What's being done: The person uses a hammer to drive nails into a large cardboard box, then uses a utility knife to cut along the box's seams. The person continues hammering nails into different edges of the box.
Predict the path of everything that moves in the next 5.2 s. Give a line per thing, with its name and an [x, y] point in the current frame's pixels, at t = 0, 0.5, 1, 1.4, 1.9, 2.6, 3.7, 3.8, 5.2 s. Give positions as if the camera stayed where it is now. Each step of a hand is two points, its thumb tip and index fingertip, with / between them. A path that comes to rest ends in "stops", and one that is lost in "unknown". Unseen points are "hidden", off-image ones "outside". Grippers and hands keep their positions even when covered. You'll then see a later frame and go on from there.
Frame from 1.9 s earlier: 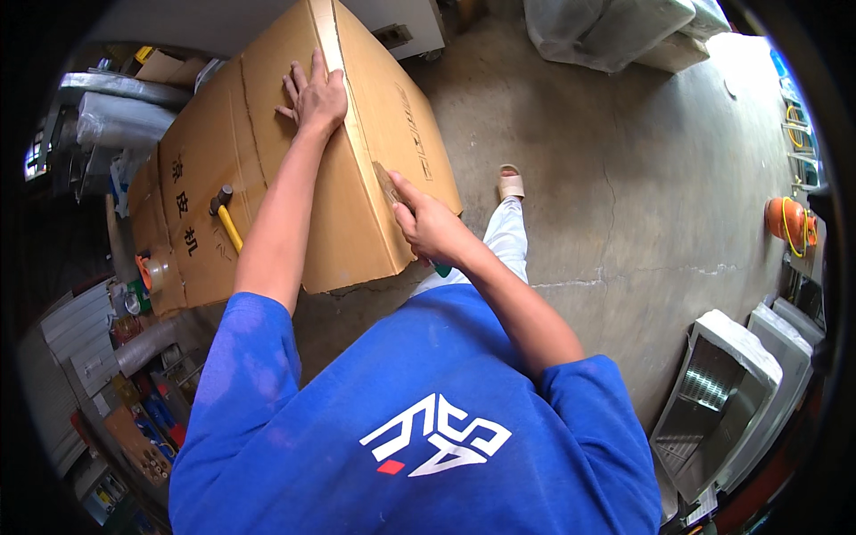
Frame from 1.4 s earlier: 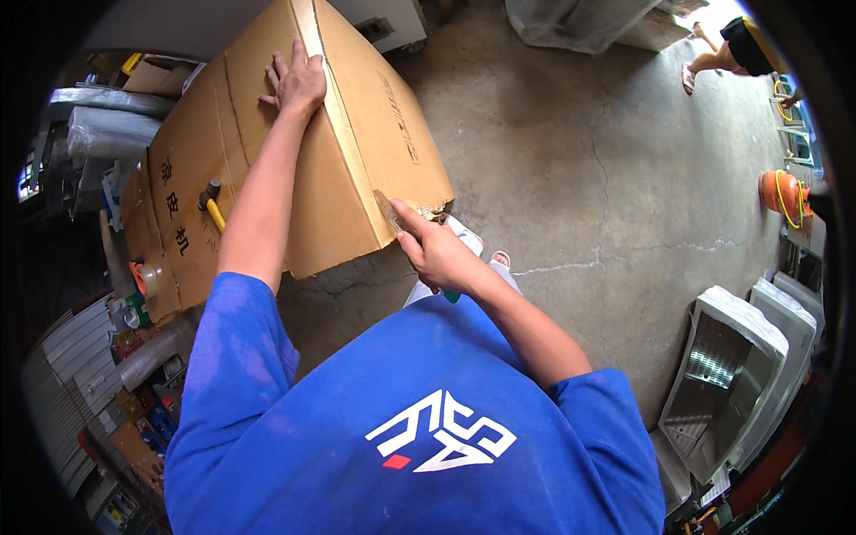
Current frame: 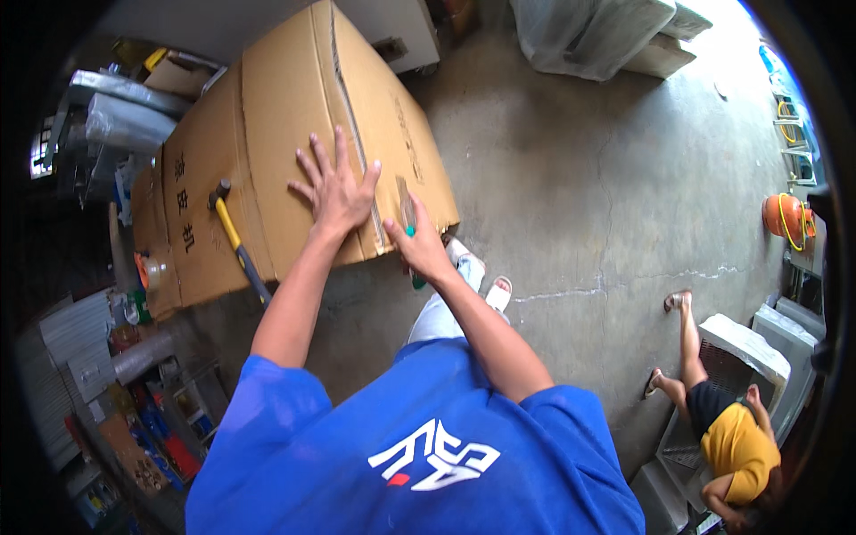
green-tipped utility knife: [409, 229] [373, 87] [356, 74] [250, 76] [242, 106] stops
left hand: [375, 166]/[336, 129] [384, 177]/[345, 137] [391, 146]/[336, 121] [360, 132]/[304, 144] [354, 133]/[300, 152] [356, 218]/[313, 213] [393, 501]/[394, 498] [391, 501]/[393, 498] [363, 460]/[364, 460]
right hand: [385, 217]/[410, 188] [351, 94]/[380, 76] [346, 79]/[378, 61] [283, 79]/[265, 67] [236, 193]/[247, 180] [288, 205]/[301, 198] [361, 365]/[371, 362] [373, 374]/[383, 371] [260, 239]/[280, 207]

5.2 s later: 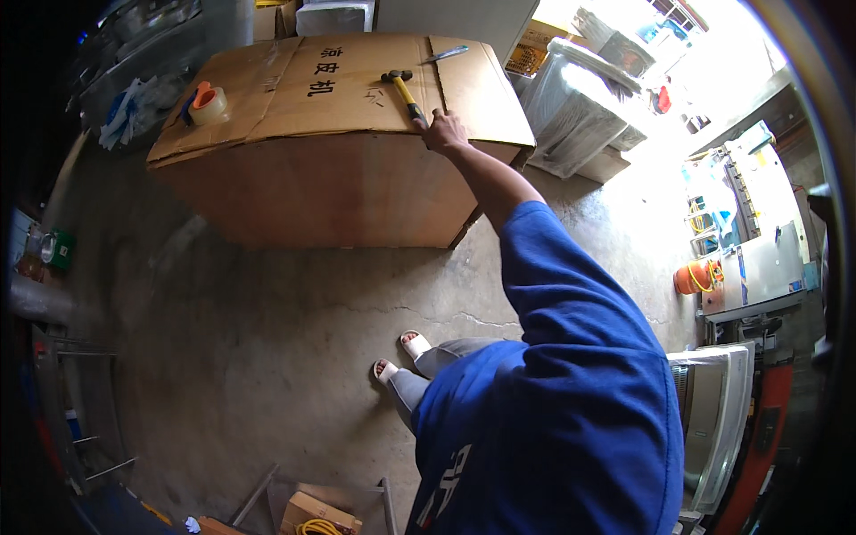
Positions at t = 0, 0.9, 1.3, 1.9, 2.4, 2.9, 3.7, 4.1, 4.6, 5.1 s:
yellow-handled ball-peen hammer: [408, 98] [569, 118] [541, 191] [498, 195] [496, 200] [492, 206] [501, 217] [497, 220] [496, 219] [486, 219]
left hand: [320, 488]/[319, 489] [325, 397]/[320, 395] [503, 270]/[501, 266] [518, 209]/[519, 205] [485, 200]/[486, 197] [478, 193]/[482, 191] [475, 189]/[478, 188] stops
right hand: [413, 121]/[434, 116] [544, 135]/[540, 142] [522, 207]/[517, 196] [476, 220]/[474, 205] [478, 221]/[470, 205] [472, 219]/[465, 206] [498, 231]/[488, 227] [498, 234]/[484, 234] [493, 230]/[483, 232] [485, 232]/[477, 234]

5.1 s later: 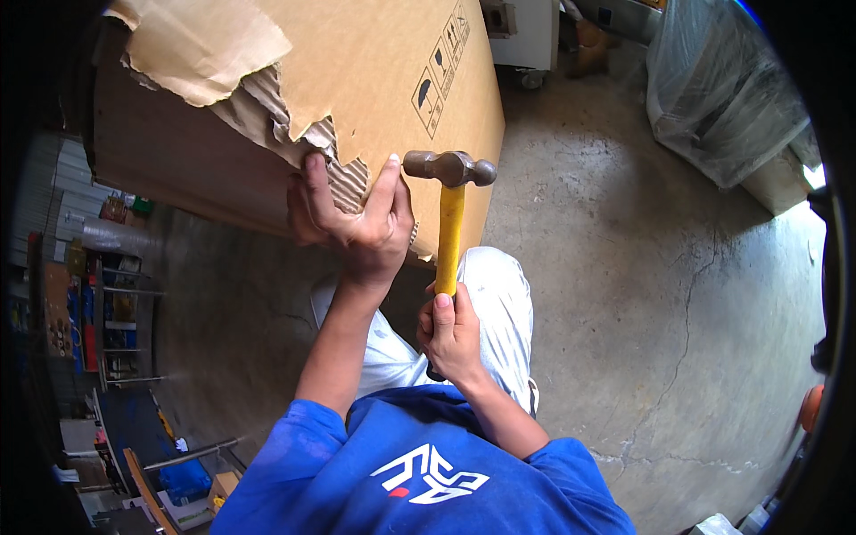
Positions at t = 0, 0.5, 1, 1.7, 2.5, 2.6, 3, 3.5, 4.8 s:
yellow-handled ball-peen hammer: [448, 261] [441, 262] [447, 261] [462, 273] [467, 266] [480, 273] [450, 262] [444, 263] [498, 266]
left hand: [390, 172]/[392, 165] [384, 177]/[310, 164] [392, 181]/[307, 170] [393, 194]/[304, 181] unknown
right hand: [437, 295]/[428, 292] [432, 294]/[422, 291] [439, 294]/[426, 292] [443, 307]/[430, 299] [452, 294]/[435, 297] [453, 295]/[434, 294] [439, 291]/[424, 293] [438, 291]/[423, 300] [488, 285]/[474, 292]

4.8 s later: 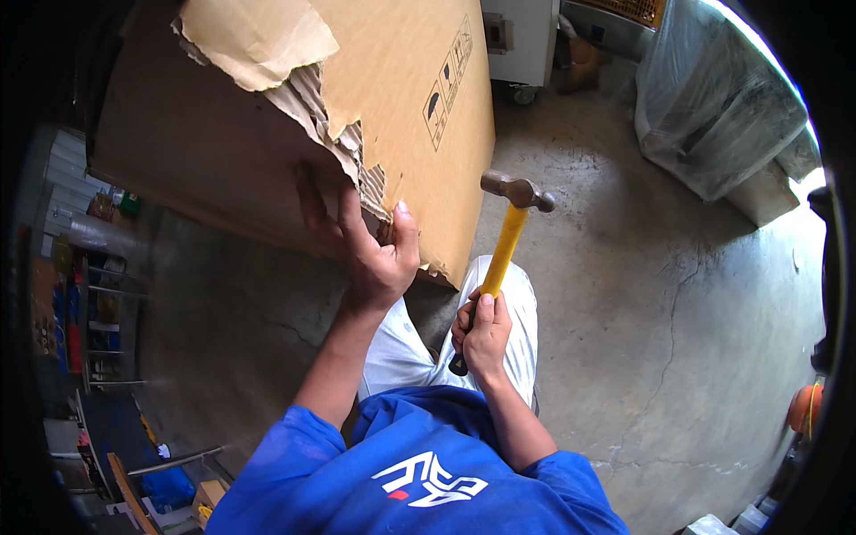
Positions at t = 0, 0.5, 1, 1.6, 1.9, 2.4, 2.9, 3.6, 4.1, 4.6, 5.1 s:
yellow-handled ball-peen hammer: [495, 274] [486, 282] [475, 280] [489, 279] [533, 291] [544, 259] [597, 305] [579, 240] [481, 148] [561, 119] hidden
left hand: [393, 206]/[350, 174] [399, 209]/[354, 173] [354, 248]/[299, 208] [279, 237]/[220, 207] [84, 165]/[67, 144] [81, 118]/[83, 115] [154, 55]/[151, 57] [108, 41]/[113, 36] unknown
right hand: [486, 292]/[471, 299] [476, 301]/[465, 309] [464, 301]/[454, 313] [484, 299]/[473, 311] [531, 306]/[520, 319] [544, 267]/[534, 281] [597, 309]/[581, 323] [582, 251]/[561, 261] [476, 184]/[448, 195] [560, 171]/[505, 166] unknown

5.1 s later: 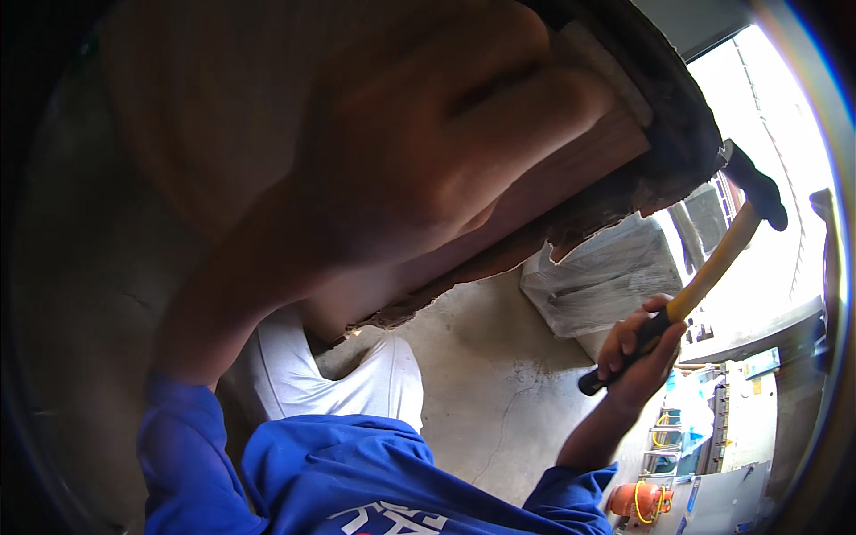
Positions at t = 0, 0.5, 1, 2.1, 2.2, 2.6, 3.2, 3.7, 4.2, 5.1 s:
yellow-handled ball-peen hammer: [695, 290] [732, 275] [749, 261] [705, 281] [698, 281] [613, 296] [570, 271] [559, 279] [536, 263] [463, 318]
small metal nail: hidden hidden hidden hidden hidden [408, 235] [560, 190] [589, 216] [561, 214] hidden
left hand: [572, 111]/[622, 105] [553, 135]/[634, 132] [524, 140]/[639, 139] [546, 223]/[571, 205] [528, 221]/[554, 203] [408, 222]/[434, 194] [543, 187]/[600, 167] [555, 209]/[632, 213] [532, 209]/[601, 189] [397, 318]/[402, 315]
right hand: [692, 329]/[646, 300] [742, 314]/[700, 324] [772, 292]/[733, 320] [712, 310]/[664, 305] [701, 317]/[656, 308] [613, 328]/[571, 305] [567, 298]/[531, 295] [547, 305]/[512, 298] [531, 296]/[492, 291] [452, 324]/[443, 329]

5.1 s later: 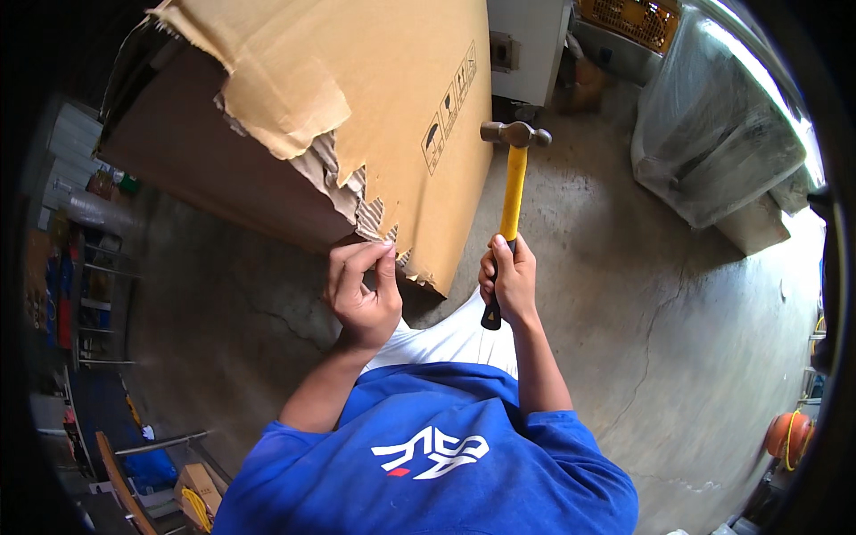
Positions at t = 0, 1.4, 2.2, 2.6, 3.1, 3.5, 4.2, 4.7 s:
yellow-handled ball-peen hammer: [510, 225] [462, 277] [458, 277] [459, 284] [458, 285] [462, 308] [449, 330] [441, 325]
left hand: [388, 248]/[383, 244] [422, 316]/[435, 308] [458, 272]/[469, 263] [443, 259]/[457, 249] [439, 273]/[439, 264] stops
right hand: [496, 235]/[491, 243] [445, 270]/[447, 277] [443, 274]/[446, 281] [444, 277]/[446, 286] [442, 279]/[444, 287] [446, 308]/[448, 310] [444, 326]/[436, 338] [438, 323]/[428, 331]

